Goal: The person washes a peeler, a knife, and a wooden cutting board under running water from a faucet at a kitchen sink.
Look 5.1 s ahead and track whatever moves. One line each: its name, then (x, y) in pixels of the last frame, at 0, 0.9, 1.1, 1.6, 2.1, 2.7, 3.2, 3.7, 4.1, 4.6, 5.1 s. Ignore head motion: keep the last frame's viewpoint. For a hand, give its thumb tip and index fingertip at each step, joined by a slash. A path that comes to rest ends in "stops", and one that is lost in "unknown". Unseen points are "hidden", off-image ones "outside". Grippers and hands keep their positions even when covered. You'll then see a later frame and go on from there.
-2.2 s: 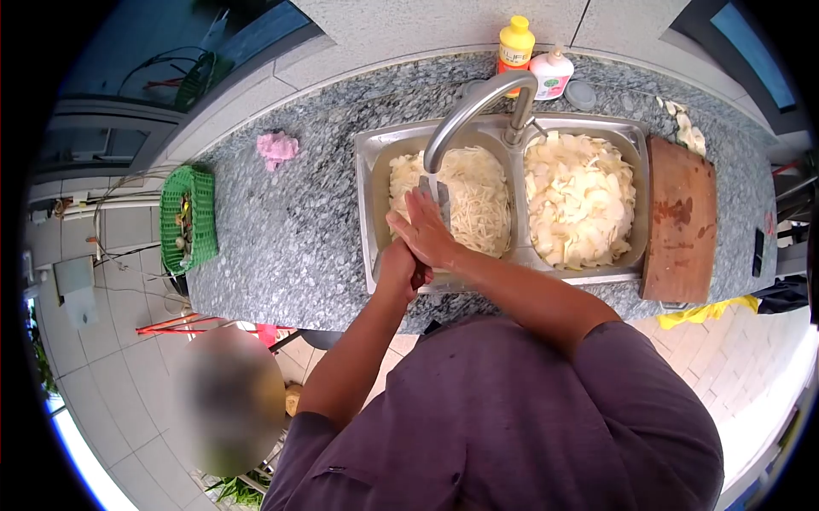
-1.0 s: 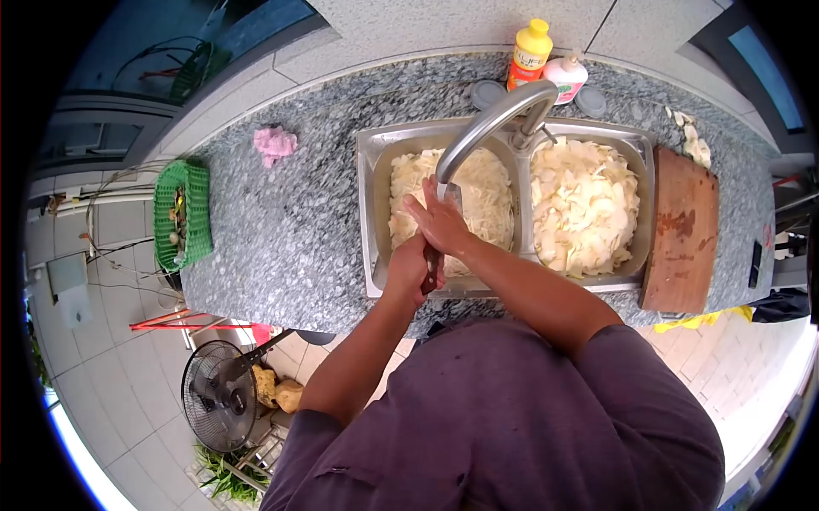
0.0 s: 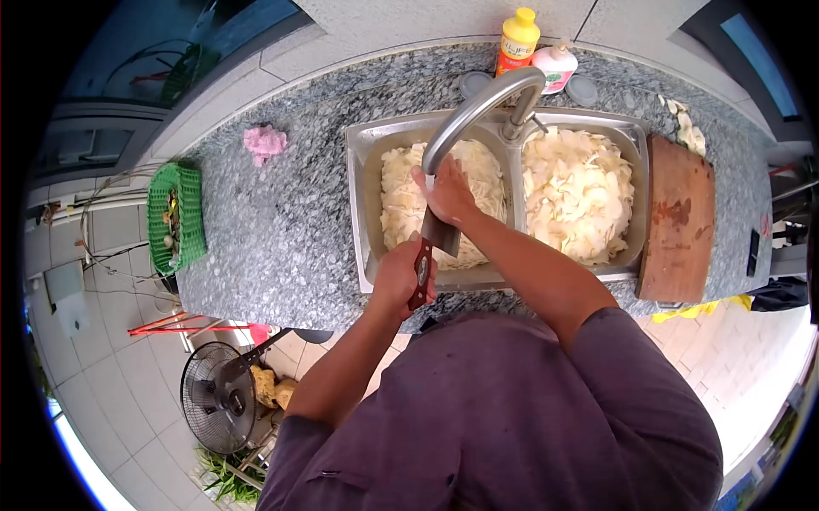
cleaver with red-brown handle: (435, 235) (429, 232) (423, 226) (432, 227) (426, 224) (426, 229) (424, 220) (427, 226) (428, 229) (423, 223) (431, 227)
left hand: (414, 235)/(431, 257) (409, 231)/(425, 249) (408, 226)/(426, 242) (412, 233)/(429, 250) (408, 222)/(426, 241) (406, 228)/(424, 243) (403, 224)/(422, 236) (408, 228)/(425, 244) (407, 225)/(425, 243) (404, 221)/(420, 236) (411, 227)/(430, 243)
right hand: (409, 176)/(440, 153) (404, 184)/(435, 162) (398, 188)/(427, 161) (397, 170)/(428, 152) (387, 195)/(417, 176) (395, 200)/(423, 173) (388, 218)/(415, 190) (389, 194)/(423, 170) (405, 175)/(433, 163) (387, 198)/(419, 178) (406, 179)/(437, 163)

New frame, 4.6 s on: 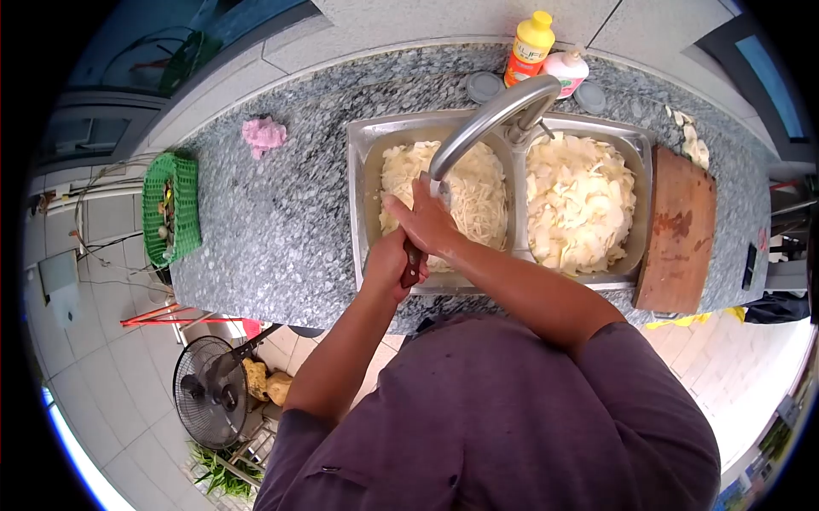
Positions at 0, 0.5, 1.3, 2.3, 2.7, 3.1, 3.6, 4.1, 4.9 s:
right hand: (389, 199)/(422, 178) (409, 180)/(440, 163) (387, 201)/(413, 182) (392, 191)/(419, 170) (401, 194)/(429, 168) (407, 185)/(434, 160) (392, 217)/(414, 189) (388, 199)/(412, 179) (406, 178)/(439, 156)

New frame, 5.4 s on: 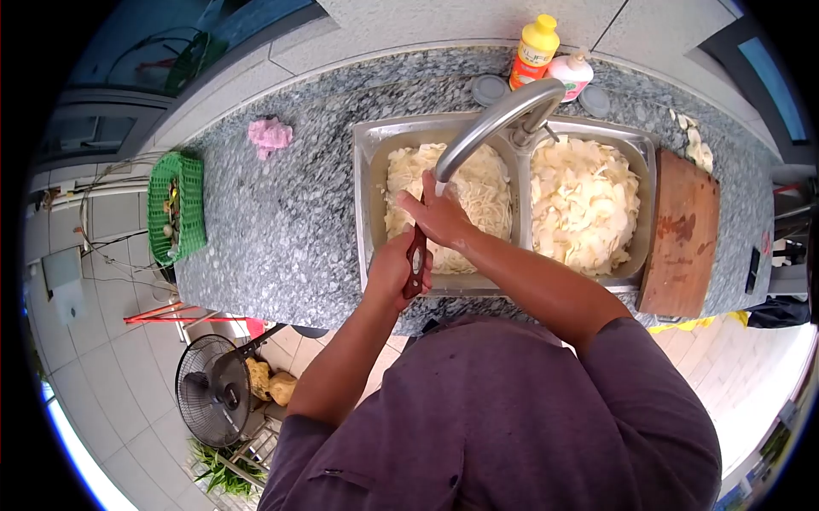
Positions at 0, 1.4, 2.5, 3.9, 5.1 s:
right hand: (397, 200)/(430, 168) (421, 184)/(451, 169) (410, 189)/(438, 166) (407, 195)/(436, 173) (422, 169)/(443, 153)

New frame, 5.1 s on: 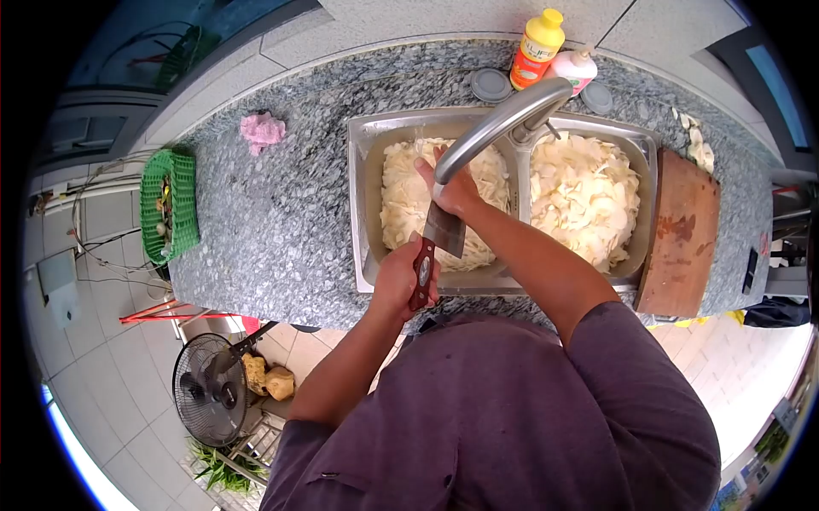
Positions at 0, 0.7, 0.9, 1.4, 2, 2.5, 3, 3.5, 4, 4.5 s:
cleaver with red-brown handle: (440, 233) (421, 226) (422, 229) (425, 211) (444, 214) (458, 224) (660, 221) (704, 310) (704, 302) (704, 302)
left hand: (413, 234)/(432, 257) (398, 227)/(417, 239) (391, 234)/(412, 250) (421, 243)/(415, 226) (417, 247)/(416, 234) (446, 263)/(439, 247) (448, 158)/(451, 158) (441, 160)/(439, 165) (430, 155)/(431, 155) (442, 153)/(443, 157)
right hand: (419, 166)/(440, 149) (396, 215)/(397, 175) (408, 188)/(420, 150) (447, 231)/(445, 191) (437, 230)/(418, 205) (462, 223)/(455, 235) (651, 240)/(653, 227) (696, 316)/(699, 313) (683, 315)/(674, 316) (680, 307)/(673, 305)

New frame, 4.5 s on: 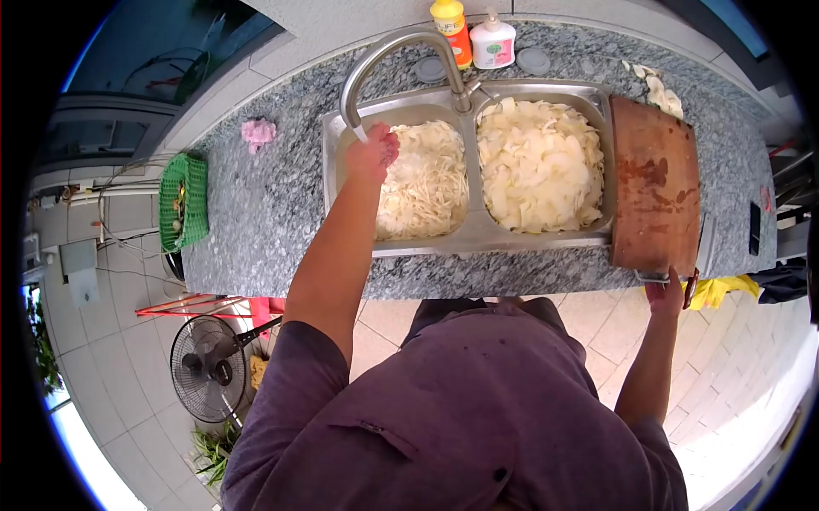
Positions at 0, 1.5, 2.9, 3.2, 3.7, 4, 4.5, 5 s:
wooden cutting board: (657, 185) (613, 230) (451, 158) (433, 168) (355, 189) stops
left hand: (383, 125)/(386, 129) (503, 164)/(523, 175) (361, 156)/(381, 170) (334, 167)/(344, 190) (280, 202)/(289, 226) (284, 204)/(279, 221) (291, 196)/(274, 205) (290, 196)/(273, 205)
right hand: (671, 265)/(664, 265) (695, 312)/(693, 300) (533, 148)/(536, 147) (526, 150)/(525, 146) (408, 154)/(413, 156) (406, 148)/(413, 154) (348, 205)/(356, 168) (374, 224)/(368, 187)

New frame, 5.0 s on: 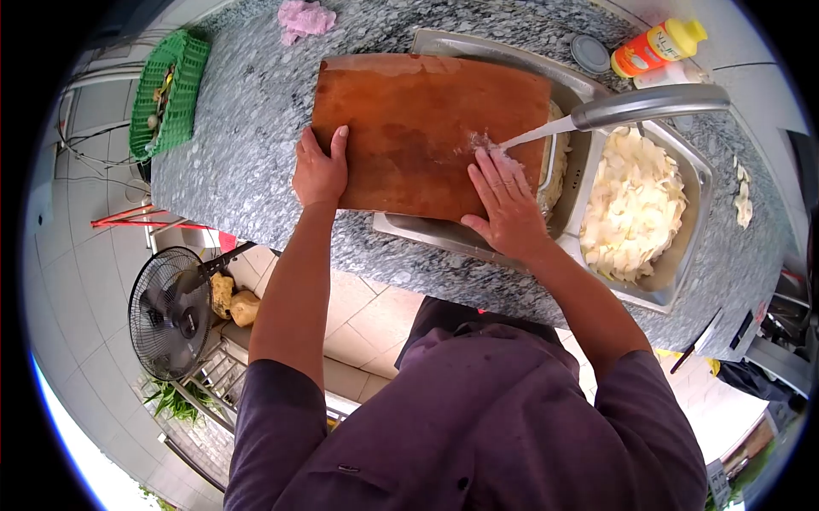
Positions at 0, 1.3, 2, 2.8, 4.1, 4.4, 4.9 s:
wooden cutting board: (429, 137) (429, 138) (425, 129) (426, 128) (426, 136) (438, 139) (557, 186)
left hand: (343, 128)/(306, 130) (332, 128)/(307, 134) (302, 137)/(316, 141) (310, 132)/(313, 139) (334, 136)/(311, 142) (327, 131)/(316, 137) (433, 128)/(418, 127)
right hand: (470, 218)/(479, 167) (487, 153)/(519, 109) (348, 201)/(328, 159) (347, 92)/(362, 47) (439, 115)/(467, 67) (541, 143)/(542, 153) (669, 237)/(658, 219)

